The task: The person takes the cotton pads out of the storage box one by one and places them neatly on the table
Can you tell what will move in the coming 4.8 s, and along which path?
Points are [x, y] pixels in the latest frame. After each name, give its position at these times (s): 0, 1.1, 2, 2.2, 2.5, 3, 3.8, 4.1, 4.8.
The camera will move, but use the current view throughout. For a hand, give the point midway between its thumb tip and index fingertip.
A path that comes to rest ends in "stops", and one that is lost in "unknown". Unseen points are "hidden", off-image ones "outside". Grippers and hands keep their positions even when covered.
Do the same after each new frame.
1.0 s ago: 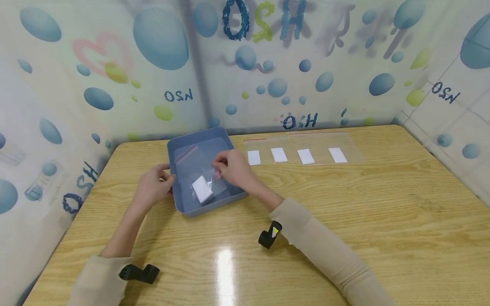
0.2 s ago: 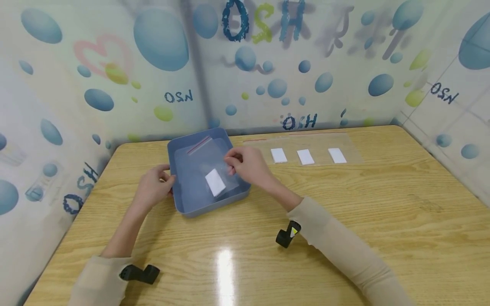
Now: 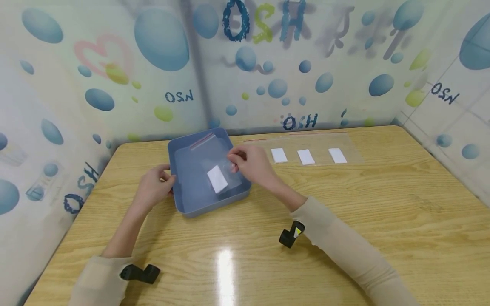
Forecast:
clear zip bag with white cotton pad: [214, 164] [241, 151] [265, 151] [268, 152] [271, 155] [275, 167] [278, 178] [280, 180] [280, 183]
right hand: [224, 157] [252, 147] [275, 149] [278, 150] [282, 153] [284, 163] [288, 173] [290, 176] [290, 181]

